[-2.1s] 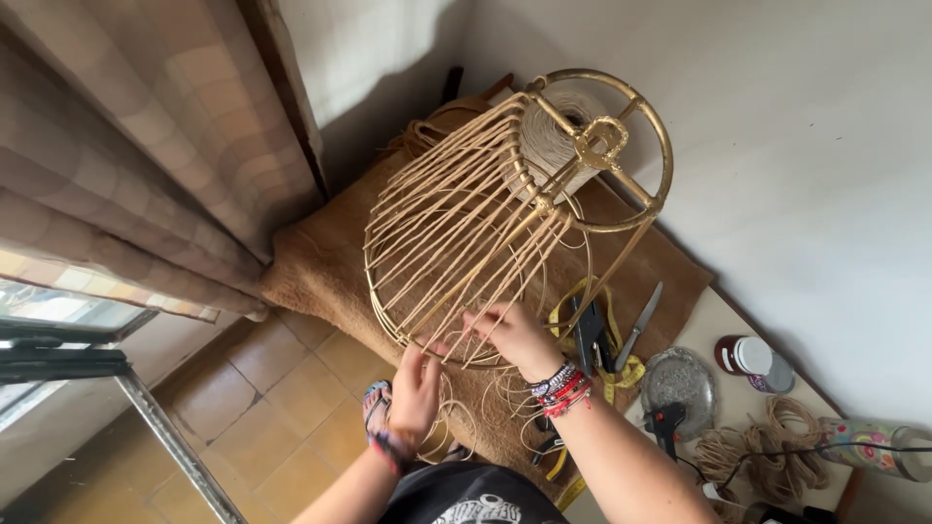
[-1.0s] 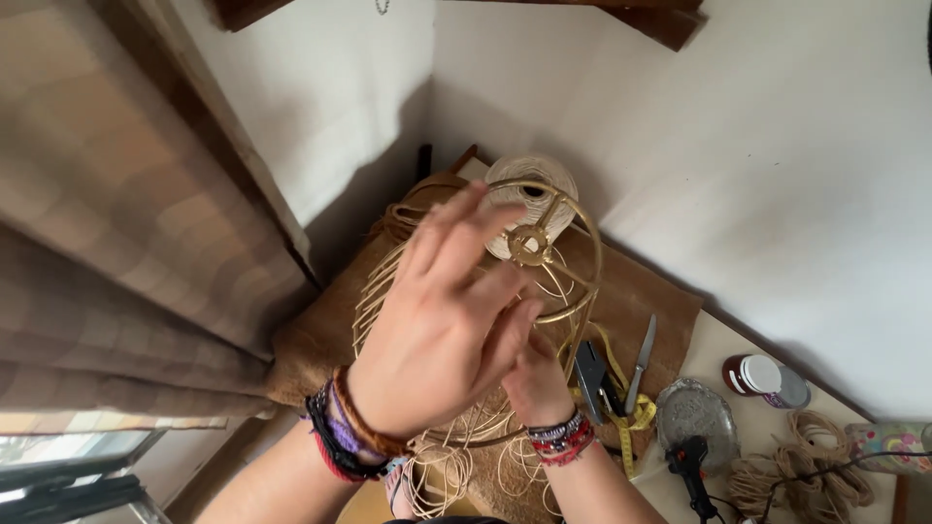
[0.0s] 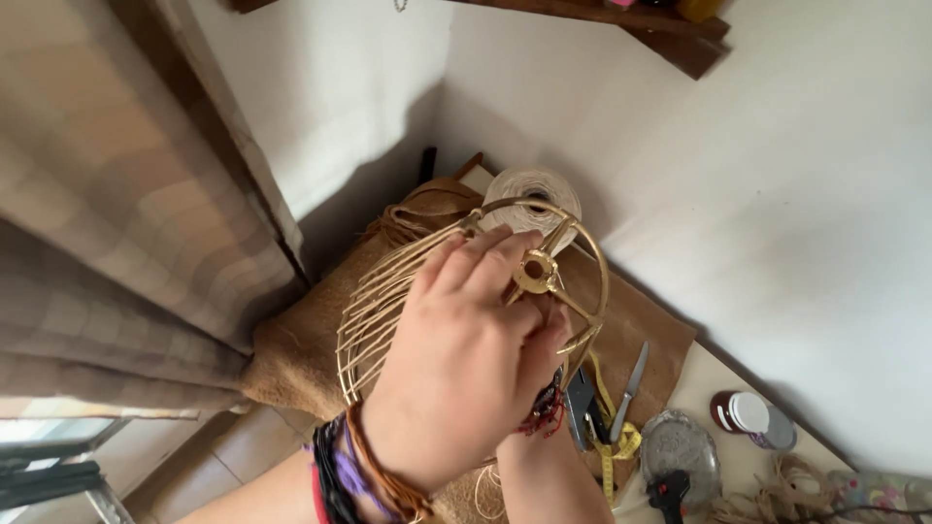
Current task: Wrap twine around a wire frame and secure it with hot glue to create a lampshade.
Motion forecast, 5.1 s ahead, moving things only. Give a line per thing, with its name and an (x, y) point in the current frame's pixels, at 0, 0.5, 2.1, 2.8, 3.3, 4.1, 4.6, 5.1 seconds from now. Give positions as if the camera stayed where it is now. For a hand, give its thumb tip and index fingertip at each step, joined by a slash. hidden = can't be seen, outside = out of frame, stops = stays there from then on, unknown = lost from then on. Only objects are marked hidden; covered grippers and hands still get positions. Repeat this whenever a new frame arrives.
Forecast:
gold wire lampshade frame: (481, 306) (476, 320) (458, 339) (459, 349) stops
loose length of jute twine: (488, 488) (498, 460) (490, 503) (470, 512) (484, 509) outside (513, 510) (500, 521)
left hand: (563, 325)/(538, 325) (556, 347)/(537, 358) outside (460, 512)/(458, 490) (463, 498)/(466, 503) outside outside/(451, 506) outside/(452, 502)
right hand: (459, 501)/(458, 470) (521, 406)/(498, 386) (547, 399)/(527, 396) outside outside outside outside outside

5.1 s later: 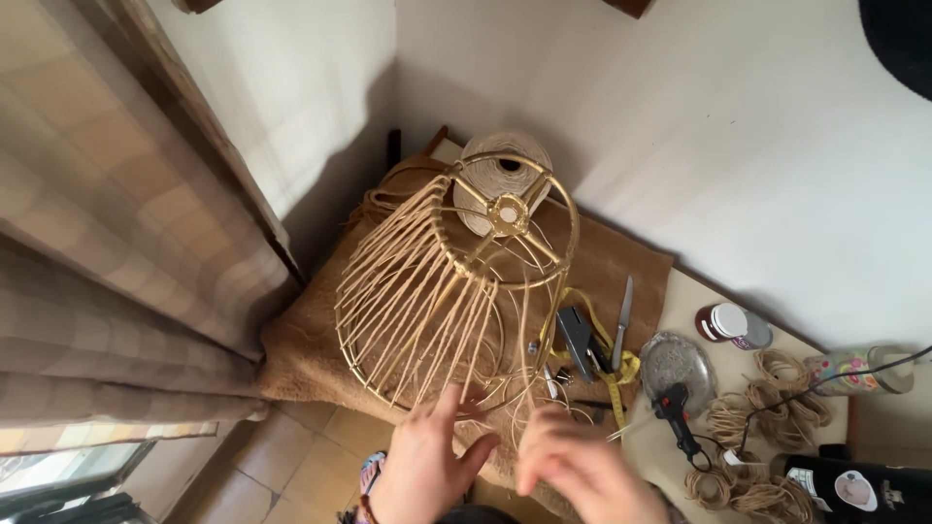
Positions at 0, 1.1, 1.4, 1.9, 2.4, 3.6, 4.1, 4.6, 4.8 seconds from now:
loose length of jute twine: (524, 415) (505, 429) (486, 429) (485, 418) (485, 420) (504, 421) (533, 422) (502, 456) (494, 440)
left hand: (492, 439)/(480, 416) (480, 417)/(507, 401) (479, 422)/(496, 444) (478, 408)/(476, 441) (483, 412)/(493, 444) (486, 418)/(453, 453) (507, 426)/(457, 439) (501, 431)/(477, 432) (493, 431)/(480, 473)
right hand: (537, 457)/(537, 482) (502, 444)/(503, 454) (500, 442)/(509, 446) (489, 420)/(491, 407) (475, 437)/(485, 395) (533, 423)/(499, 403) (531, 432)/(498, 418) (523, 450)/(523, 481) (485, 455)/(469, 445)

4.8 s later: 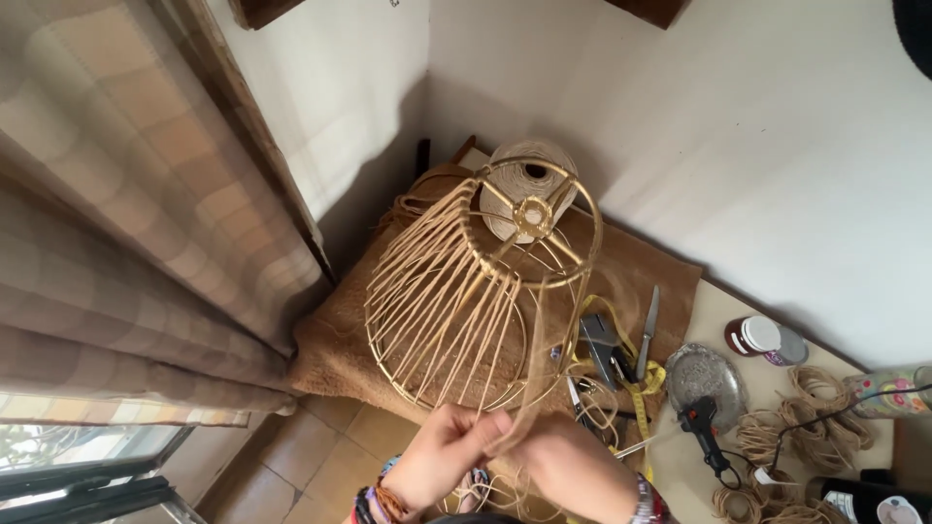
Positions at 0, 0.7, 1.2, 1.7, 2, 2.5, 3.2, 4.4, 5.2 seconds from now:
gold wire lampshade frame: (482, 288) (478, 290) (480, 292) (480, 286) (485, 280) (491, 276) (492, 271) (490, 274) (492, 266)
loose length of jute twine: (513, 434) (504, 440) (500, 435) (511, 445) (490, 435) (512, 379) (491, 456) (488, 405) (500, 412)
left hand: (511, 423)/(498, 464) (510, 416)/(498, 420) (504, 414)/(505, 420) (501, 417)/(498, 410) (478, 425)/(498, 431) (479, 433)/(491, 463) (474, 425)/(486, 411) (487, 430)/(467, 437) (554, 242)/(542, 260)
right hand: (503, 448)/(488, 438) (533, 469)/(532, 478) (505, 450)/(512, 458) (522, 459)/(520, 469) (530, 448)/(516, 431) (542, 330)/(527, 344) (529, 466)/(532, 433) (496, 327)/(488, 318) (475, 304)/(465, 286)

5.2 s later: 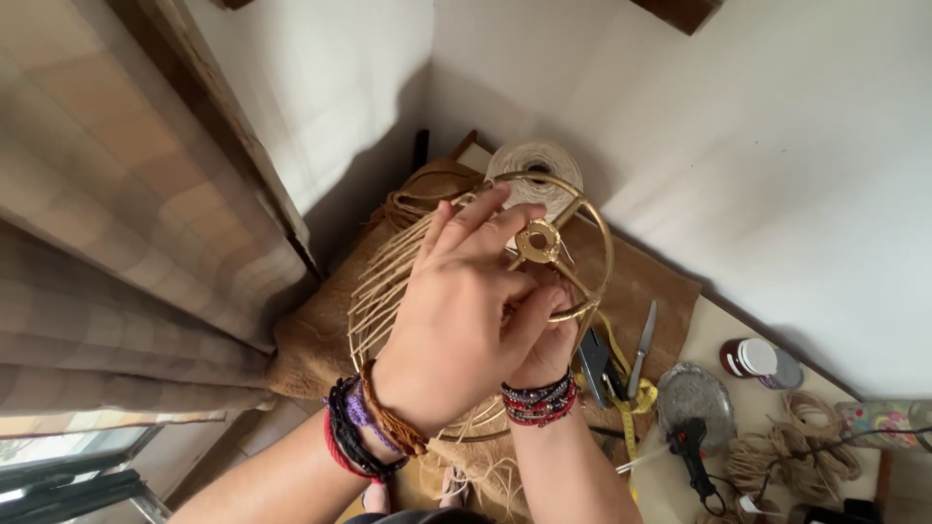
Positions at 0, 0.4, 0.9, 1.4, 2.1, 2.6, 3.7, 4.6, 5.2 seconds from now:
gold wire lampshade frame: (488, 298) (494, 302) (492, 320) (478, 324) (474, 334) (467, 336) (470, 340) (470, 341) (468, 354)
loose length of jute twine: (488, 466) (513, 444) (507, 404) (548, 431) (526, 473) (529, 517) (517, 479) (542, 490) (532, 492)
left hand: (561, 296)/(545, 310) (561, 308)/(556, 308) (564, 344)/(552, 352) (519, 425)/(531, 427) (500, 514)/(492, 503) outside (520, 508)/(490, 495) (513, 497)/(491, 485) (503, 489)/(512, 493)
right hand: (467, 330)/(457, 309) (556, 396)/(552, 376) (566, 405)/(545, 426) (561, 401)/(498, 386) (549, 396)/(523, 411) (586, 470)/(529, 454) outside/(523, 496) outside/(511, 513) outside

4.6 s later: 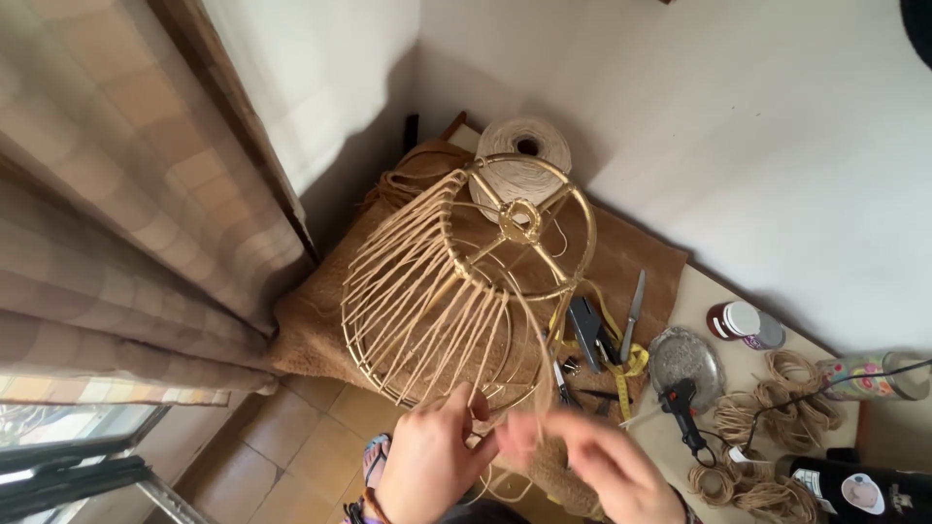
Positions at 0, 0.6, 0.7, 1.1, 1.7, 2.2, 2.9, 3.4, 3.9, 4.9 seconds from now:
loose length of jute twine: (539, 415) (530, 412) (536, 406) (514, 434) (505, 430) (508, 428) (507, 440) (509, 440) (512, 427) (469, 435)
left hand: (512, 427)/(490, 418) (502, 415)/(511, 421) (494, 411)/(498, 424) (492, 415)/(518, 423) (505, 425)/(498, 453) (511, 434)/(501, 443) (499, 423)/(505, 431) (506, 429)/(501, 450) (494, 414)/(507, 428) (462, 463)/(483, 459)
right hand: (542, 451)/(511, 432) (528, 433)/(508, 453) (523, 419)/(496, 427) (524, 455)/(513, 447) (516, 449)/(504, 433) (506, 442)/(505, 434) (509, 485)/(503, 488) (520, 455)/(506, 441) (520, 441)/(519, 448) (537, 358)/(542, 355)

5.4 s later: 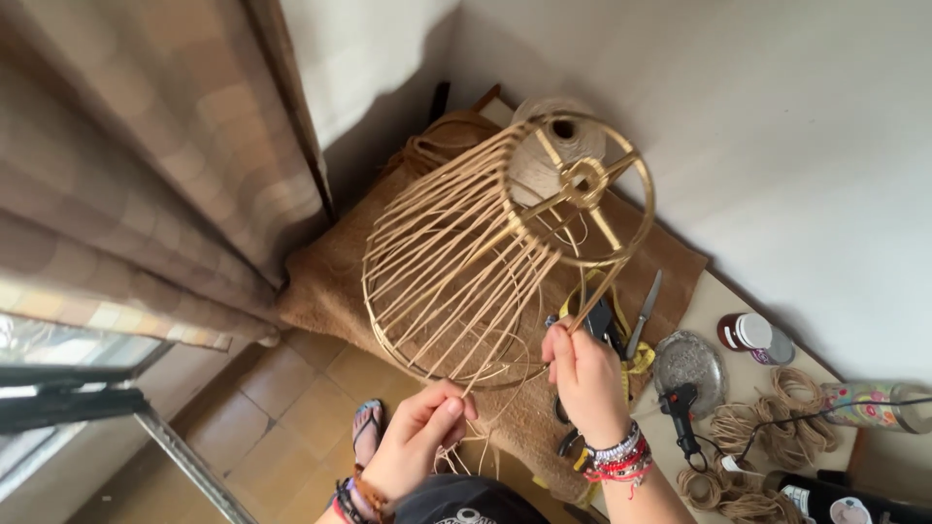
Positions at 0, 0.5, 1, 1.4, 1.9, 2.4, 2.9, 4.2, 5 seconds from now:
gold wire lampshade frame: (502, 250) (514, 246) (514, 242) (517, 243) (516, 251) (534, 222) (526, 245) (543, 253) (545, 249)
loose length of jute twine: (466, 400) (463, 394) (463, 394) (458, 381) (474, 359) (481, 359) (497, 358) hidden (587, 364)
left hand: (458, 403)/(473, 421) (465, 397)/(476, 407) (468, 399)/(473, 406) (469, 366)/(474, 375) (462, 407)/(455, 396) (628, 204)/(581, 215) (614, 229)/(610, 237) (624, 326)/(618, 311) (555, 406)/(529, 412)
right hand: (559, 333)/(545, 358) (562, 333)/(552, 360) (556, 337)/(553, 367) (486, 344)/(487, 362) (532, 276)/(520, 272) (596, 221)/(573, 217) (595, 279)/(573, 262) (636, 323)/(613, 335) (631, 341)/(618, 324)

